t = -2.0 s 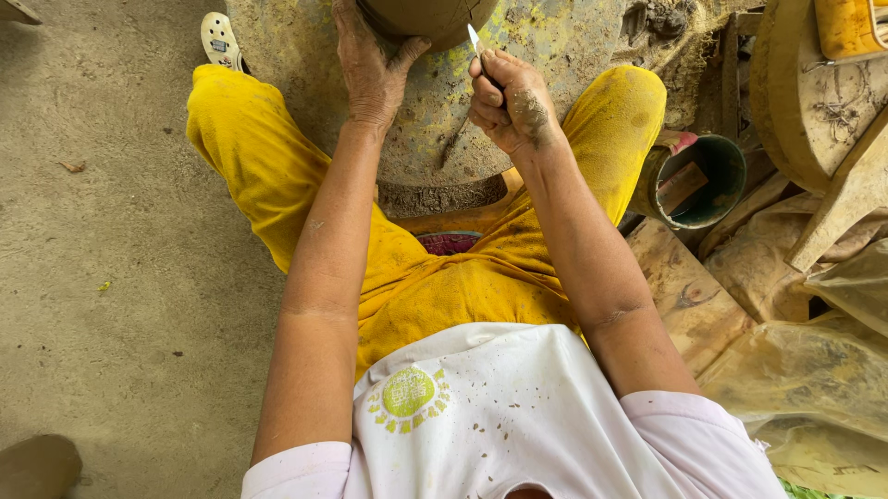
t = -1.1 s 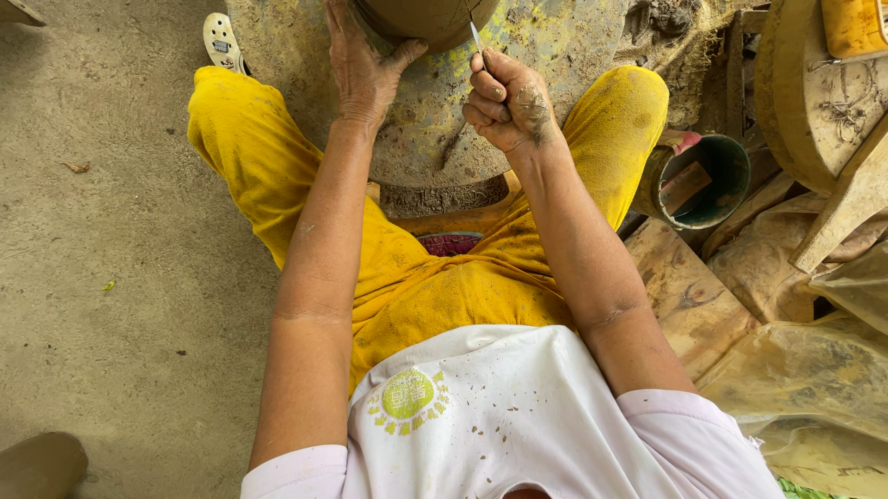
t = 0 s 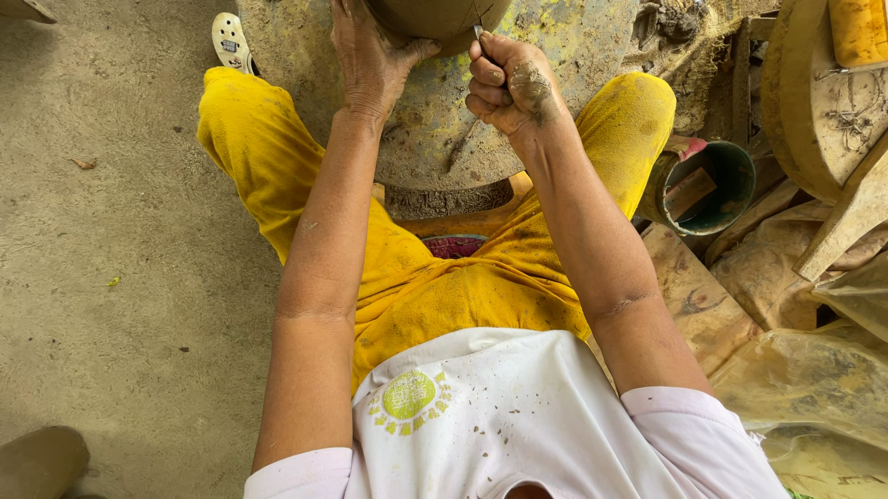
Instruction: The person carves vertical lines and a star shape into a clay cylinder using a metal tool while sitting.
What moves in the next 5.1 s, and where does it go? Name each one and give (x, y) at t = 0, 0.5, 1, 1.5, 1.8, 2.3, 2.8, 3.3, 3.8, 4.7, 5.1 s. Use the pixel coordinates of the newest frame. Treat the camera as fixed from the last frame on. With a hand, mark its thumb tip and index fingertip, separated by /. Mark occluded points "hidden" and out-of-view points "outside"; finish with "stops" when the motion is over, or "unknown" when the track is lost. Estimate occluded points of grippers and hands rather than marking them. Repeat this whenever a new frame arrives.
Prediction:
small metal carving knife: (481, 42) (479, 43) (486, 64) (481, 42) (484, 40) (485, 33) (487, 25) (480, 15) (482, 13) (479, 23) (476, 43)
left hand: (434, 46)/outside (438, 46)/outside (436, 44)/outside (444, 42)/outside (445, 42)/outside (443, 40)/outside (442, 39)/outside (439, 35)/outside (439, 35)/outside (452, 31)/outside (453, 27)/outside
right hand: (493, 31)/(480, 50) (486, 28)/(472, 46) (494, 63)/(480, 83) (488, 48)/(478, 66) (489, 47)/(478, 66) (490, 42)/(479, 66) (492, 30)/(486, 53) (483, 17)/(476, 38) (482, 19)/(478, 39) (482, 32)/(478, 53) (476, 55)/(482, 72)

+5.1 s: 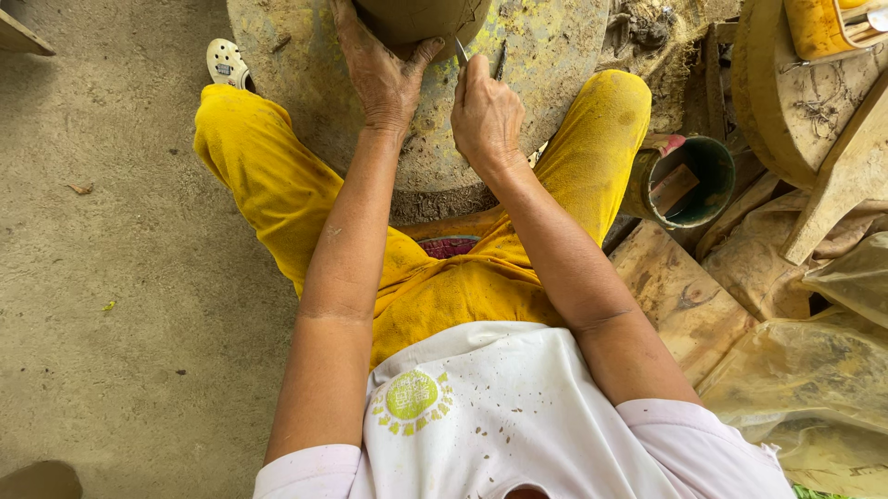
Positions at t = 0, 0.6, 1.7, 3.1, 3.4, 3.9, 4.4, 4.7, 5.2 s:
small metal carving knife: (465, 58) (468, 49) (470, 48) (464, 36) (461, 33) (458, 36) (477, 64) (474, 64) (474, 57)
right hand: (466, 69)/(471, 84) (470, 58)/(474, 73) (473, 57)/(477, 73) (470, 48)/(472, 65) (461, 42)/(470, 57) (462, 46)/(464, 62) (482, 57)/(474, 77) stops

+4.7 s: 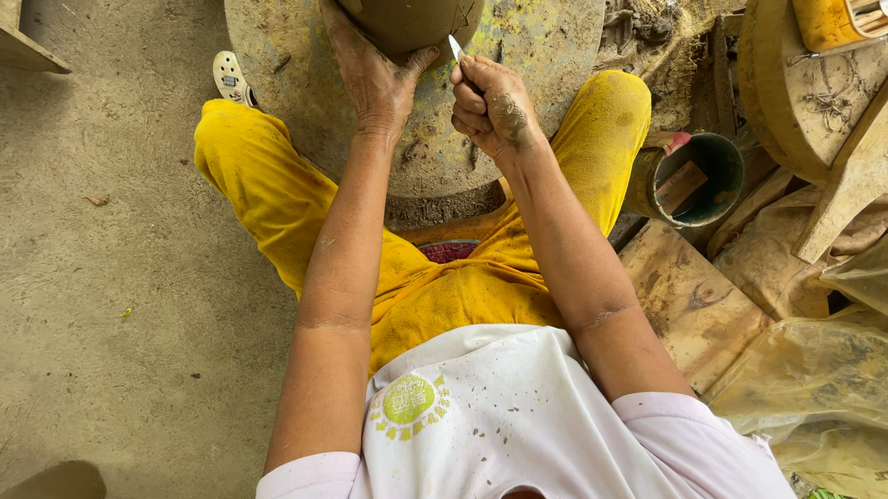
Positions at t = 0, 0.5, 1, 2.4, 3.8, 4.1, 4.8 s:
small metal carving knife: (462, 64) (462, 57) (463, 58) (455, 50) (442, 44) (467, 67) (462, 51)
right hand: (469, 57)/(459, 76) (471, 52)/(459, 71) (472, 51)/(461, 70) (462, 40)/(454, 60) (448, 40)/(439, 57) (469, 63)/(458, 82) (466, 45)/(460, 71)

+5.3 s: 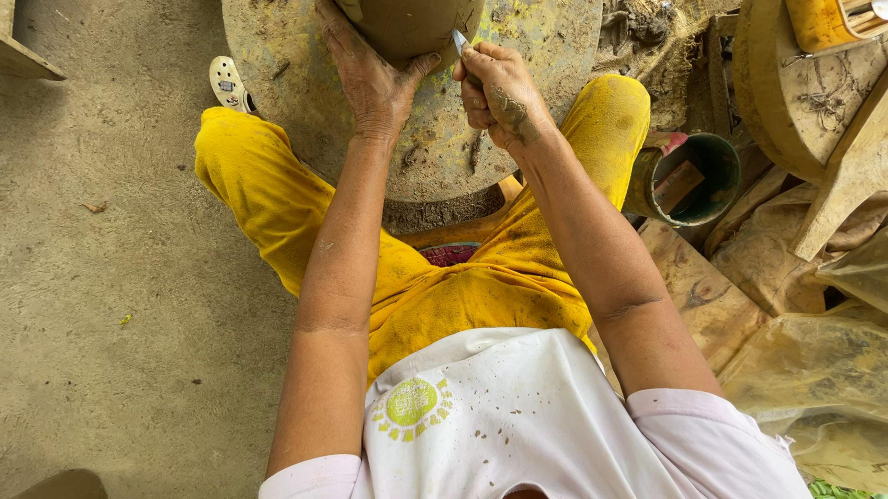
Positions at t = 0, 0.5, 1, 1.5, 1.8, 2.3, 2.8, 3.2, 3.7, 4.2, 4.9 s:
small metal carving knife: (465, 54) (464, 48) (455, 46) (450, 50) (446, 40) (480, 52) (473, 34) (472, 32) (471, 33) (466, 29) (462, 29)
left hand: (434, 63)/(328, 6) (435, 62)/(329, 8) (437, 62)/(336, 12) (447, 52)/(342, 8) (441, 47)/(339, 7) (437, 57)/(339, 7) stops
right hand: (466, 50)/(463, 74) (467, 46)/(463, 71) (453, 48)/(455, 68) (441, 46)/(443, 66) (438, 41)/(437, 61) (482, 53)/(472, 78) (474, 39)/(487, 62) (474, 36)/(485, 60) (474, 38)/(485, 63) (470, 34)/(476, 56) (458, 38)/(463, 32)

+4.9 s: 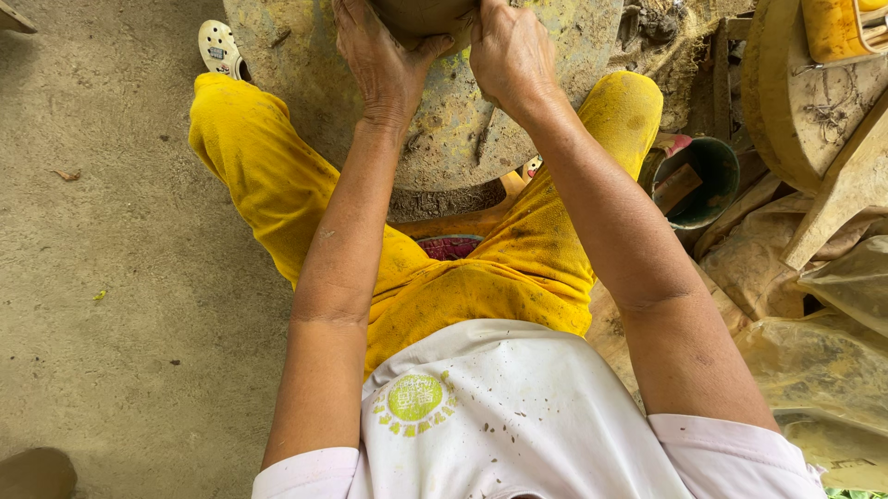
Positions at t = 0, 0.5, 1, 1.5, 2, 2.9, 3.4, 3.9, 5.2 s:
small metal carving knife: (484, 7) (480, 7) (498, 34) (491, 18) (488, 17) (481, 7) (508, 43) (512, 33) (508, 32)
left hand: (456, 39)/outside (451, 38)/outside (442, 38)/outside (445, 43)/outside (445, 47)/outside (443, 46)/outside (437, 48)/outside stops
right hand: (481, 16)/(486, 11) (477, 16)/(487, 39) (502, 42)/(506, 62) (507, 35)/(509, 40) (508, 38)/(507, 38) (505, 26)/(503, 22) (513, 43)/(516, 60) (517, 23)/(509, 51) (513, 25)/(505, 47)

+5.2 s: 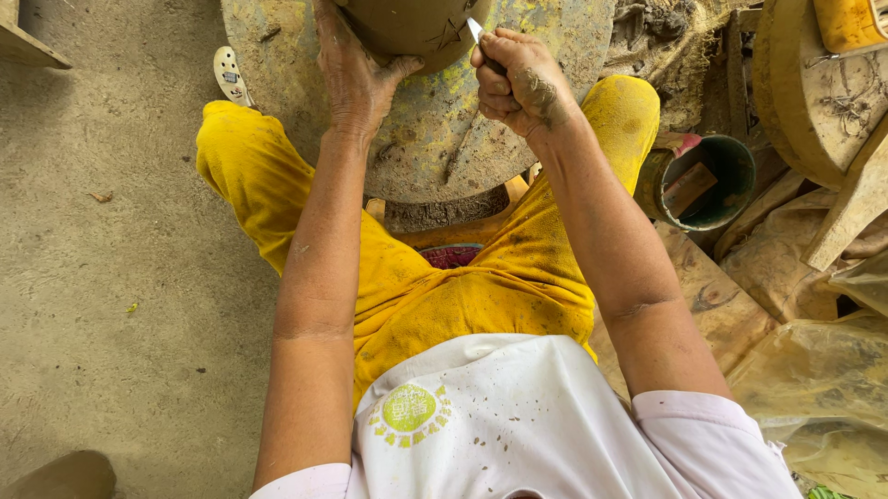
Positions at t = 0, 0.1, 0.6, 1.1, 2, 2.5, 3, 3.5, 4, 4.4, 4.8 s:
small metal carving knife: (483, 43) (482, 41) (474, 36) (465, 34) (488, 71) (467, 59) (461, 45) (470, 49) (463, 42) (459, 35) (456, 29)
right hand: (487, 36)/(480, 57) (488, 36)/(480, 57) (476, 26)/(474, 54) (466, 26)/(461, 53) (490, 69)/(481, 91) (471, 60)/(467, 87) (465, 47)/(461, 73) (474, 58)/(478, 76) (468, 59)/(472, 68) (461, 52)/(464, 64) (457, 44)/(464, 56)

